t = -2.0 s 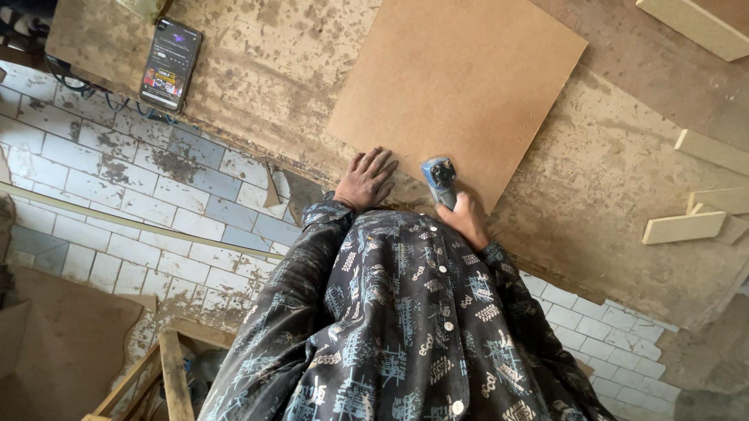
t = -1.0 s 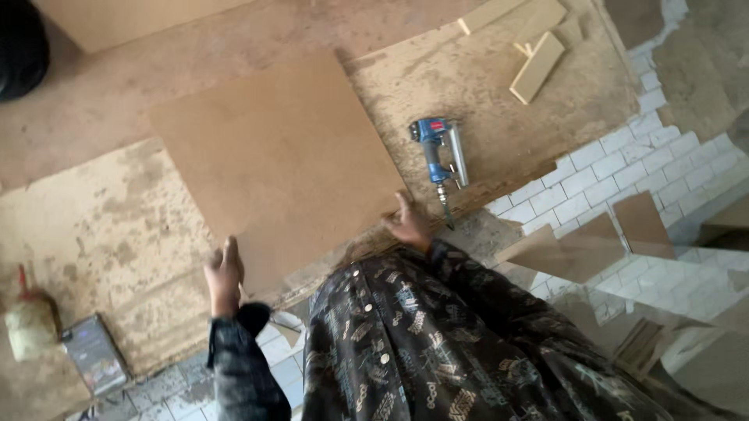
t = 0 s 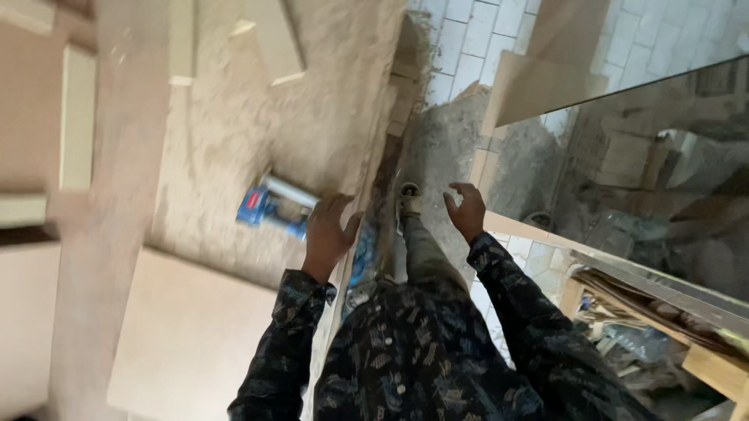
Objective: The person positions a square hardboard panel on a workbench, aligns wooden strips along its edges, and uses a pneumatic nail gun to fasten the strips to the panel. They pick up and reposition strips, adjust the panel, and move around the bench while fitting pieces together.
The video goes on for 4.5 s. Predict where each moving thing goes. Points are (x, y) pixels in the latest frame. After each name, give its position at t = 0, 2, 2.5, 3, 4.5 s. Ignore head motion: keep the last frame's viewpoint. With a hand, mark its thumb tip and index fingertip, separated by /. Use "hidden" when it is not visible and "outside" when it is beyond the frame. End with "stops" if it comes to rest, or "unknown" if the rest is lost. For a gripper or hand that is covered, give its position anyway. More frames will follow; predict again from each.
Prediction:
stack of pale wooden strips: hidden (394, 50) (408, 54) (426, 58) (166, 250)
right hand: (441, 192)/(448, 181) (395, 68)/(397, 66) (408, 71)/(409, 73) (425, 71)/(429, 75) (202, 245)/(208, 217)

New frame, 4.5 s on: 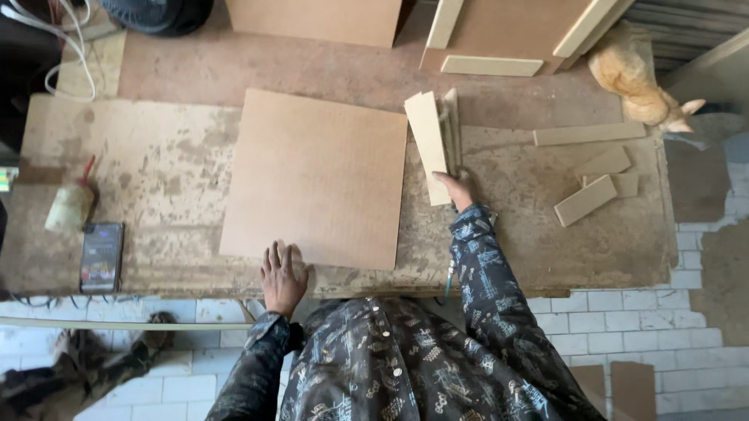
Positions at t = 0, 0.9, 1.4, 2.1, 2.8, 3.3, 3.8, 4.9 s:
square tan hardboard panel: (318, 178) (321, 176) (322, 181) (322, 181) (327, 175) (331, 192) (325, 198) (333, 189)
stack of pale wooden strips: (431, 146) (514, 134) (504, 151) stops
pale wooden strip: hidden (495, 154) (414, 205) (306, 278) (324, 267) (301, 278) (301, 278) hidden
left hand: (308, 267)/(289, 244) (340, 278)/(318, 258) (312, 258)/(292, 243) (276, 273)/(269, 258) (303, 273)/(297, 246) (266, 247)/(237, 233) (274, 282)/(251, 255) (284, 263)/(259, 245)
right hand: (433, 171)/(444, 168) (507, 186)/(512, 168) (453, 214)/(452, 209) (381, 272)/(385, 246) (405, 223)/(411, 204) (406, 241)/(408, 222) (387, 270)/(396, 246) (397, 260)/(404, 240)

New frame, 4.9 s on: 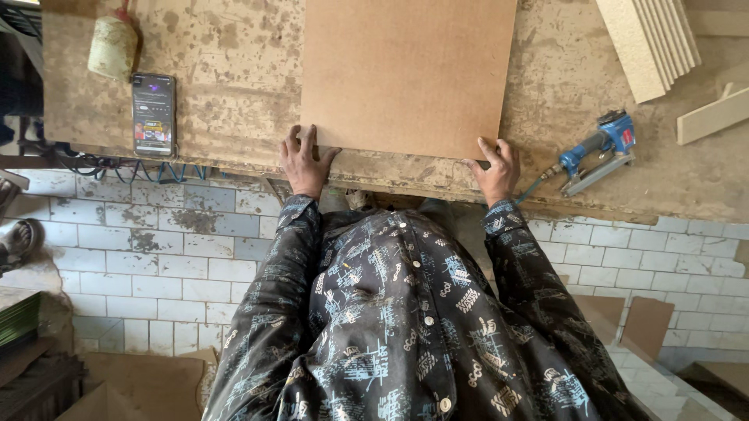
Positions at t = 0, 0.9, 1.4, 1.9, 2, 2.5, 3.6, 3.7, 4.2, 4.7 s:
blue pneumatic nail gun: (599, 150) (602, 149) (465, 155) (430, 146) (435, 146) (465, 145) (560, 135) stops
square tan hardboard panel: (407, 61) (404, 72) (409, 58) (415, 55) (414, 55) (410, 49) (368, 64) (382, 58) (406, 16) (405, 24)
pale wooden strip: hidden hidden hidden hidden hidden hidden hidden hidden (609, 34) (597, 43)
pale wooden strip: hidden hidden hidden hidden hidden hidden hidden hidden (619, 33) (601, 42)
left hand: (339, 149)/(313, 123) (335, 155)/(300, 126) (373, 171)/(365, 140) (379, 165)/(375, 139) (379, 165)/(375, 139) (375, 161)/(370, 135) (376, 181)/(380, 188) (402, 169)/(408, 176) (438, 128)/(444, 136) (417, 136)/(422, 141)
right hand: (466, 161)/(481, 137) (567, 149)/(617, 138) (461, 179)/(467, 170) (438, 171)/(441, 163) (443, 172)/(446, 166) (466, 168)/(476, 153) (579, 84)/(611, 59) (611, 80)/(657, 52) (619, 86)/(640, 66) (596, 94)/(623, 73)

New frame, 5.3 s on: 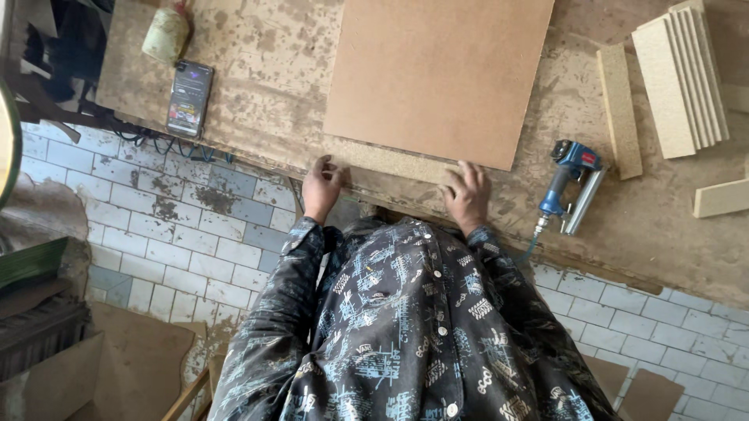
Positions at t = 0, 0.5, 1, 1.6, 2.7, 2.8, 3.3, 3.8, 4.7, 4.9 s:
blue pneumatic nail gun: (571, 181) (571, 181) (571, 181) (571, 181) (415, 165) (422, 167) (458, 178) (568, 164) (558, 169) (558, 169)
square tan hardboard panel: (437, 64) (430, 65) (420, 83) (419, 77) (424, 76) (424, 76) (423, 72) (422, 67) outside outside
pale wooden strip: (392, 161) (400, 164) (403, 174) hidden hidden hidden hidden hidden hidden hidden
left hand: (339, 167)/(328, 153) (337, 139)/(323, 114) (346, 169)/(319, 145) (347, 160)/(317, 143) (349, 160)/(322, 132) (349, 160)/(322, 132) (348, 160)/(321, 132) (331, 139)/(312, 119) (532, 56)/(544, 19) outside
right hand: (438, 187)/(448, 169) (480, 172)/(510, 148) (465, 192)/(488, 175) (467, 185)/(489, 174) (416, 189)/(425, 186) (421, 190)/(431, 187) (453, 197)/(465, 191) (519, 178)/(539, 169) outside outside

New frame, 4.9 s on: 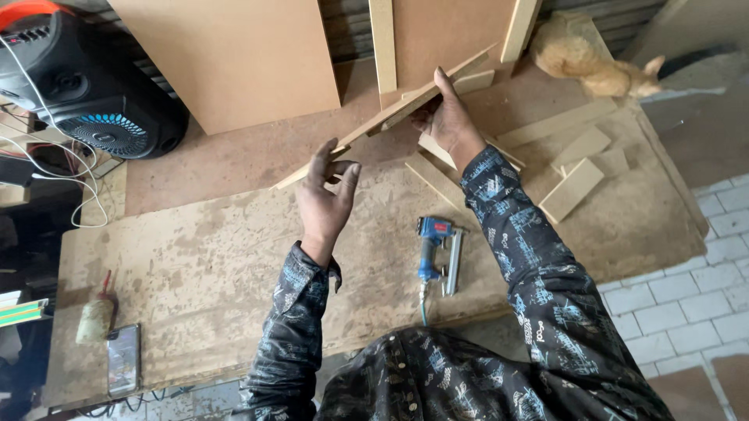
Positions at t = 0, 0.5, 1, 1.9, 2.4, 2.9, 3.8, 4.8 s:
square tan hardboard panel: (386, 117) (465, 64) (479, 18) outside outside outside hidden hidden
square reddish-brown hardboard panel: (240, 58) (240, 58) (240, 58) (240, 58) (247, 69) (255, 80) (273, 220) (297, 240)
pale wooden strip: hidden hidden (483, 102) (476, 112) (468, 153) (452, 163) (308, 329) (295, 316)
left hand: (353, 169)/(333, 142) (382, 118)/(363, 96) (387, 106)/(348, 67) (272, 57)/(250, 18) unknown
right hand: (439, 69)/(418, 87) (482, 42)/(466, 56) outside/(484, 3) (489, 135)/(496, 131) (480, 175)/(495, 181) (472, 186)/(476, 181) (333, 311)/(333, 302) (353, 301)/(362, 267)

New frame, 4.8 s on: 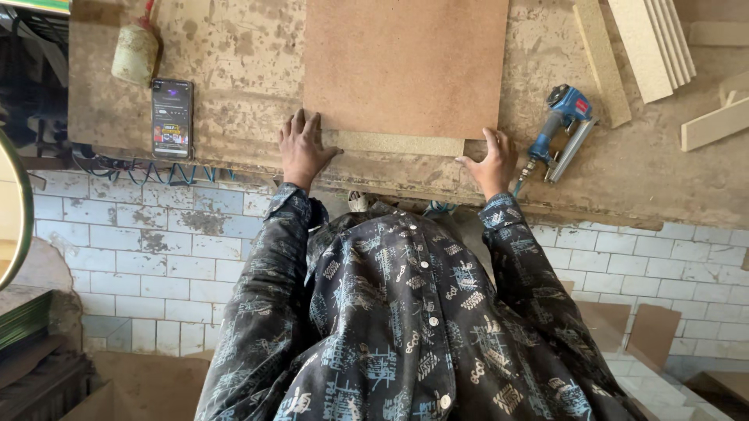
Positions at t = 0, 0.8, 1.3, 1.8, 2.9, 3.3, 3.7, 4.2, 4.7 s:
blue pneumatic nail gun: (562, 129) (562, 129) (562, 129) (566, 120) (432, 140) (452, 144) (503, 124) (562, 138) (562, 138)
square reddish-brown hardboard panel: (404, 53) (410, 63) (410, 66) (411, 63) (400, 51) (402, 51) (408, 44) (404, 49) (438, 41)
pale wooden strip: (602, 62) (602, 62) (602, 62) (602, 62) (602, 62) (602, 62) (602, 62) (602, 62) (598, 47)
left hand: (341, 148)/(317, 106) (344, 139)/(322, 118) (338, 140)/(319, 122) (359, 152)/(334, 114) (387, 163)/(386, 138) (387, 163)/(386, 138) (352, 116)/(332, 101) (319, 76)/(318, 101) (445, 146)/(448, 160)
right hand: (451, 153)/(484, 117) (457, 149)/(482, 137) (456, 148)/(481, 138) (519, 132)/(561, 114) (423, 159)/(435, 154) (440, 161)/(449, 155) (493, 141)/(512, 127) (464, 139)/(496, 120) (600, 89)/(640, 65)

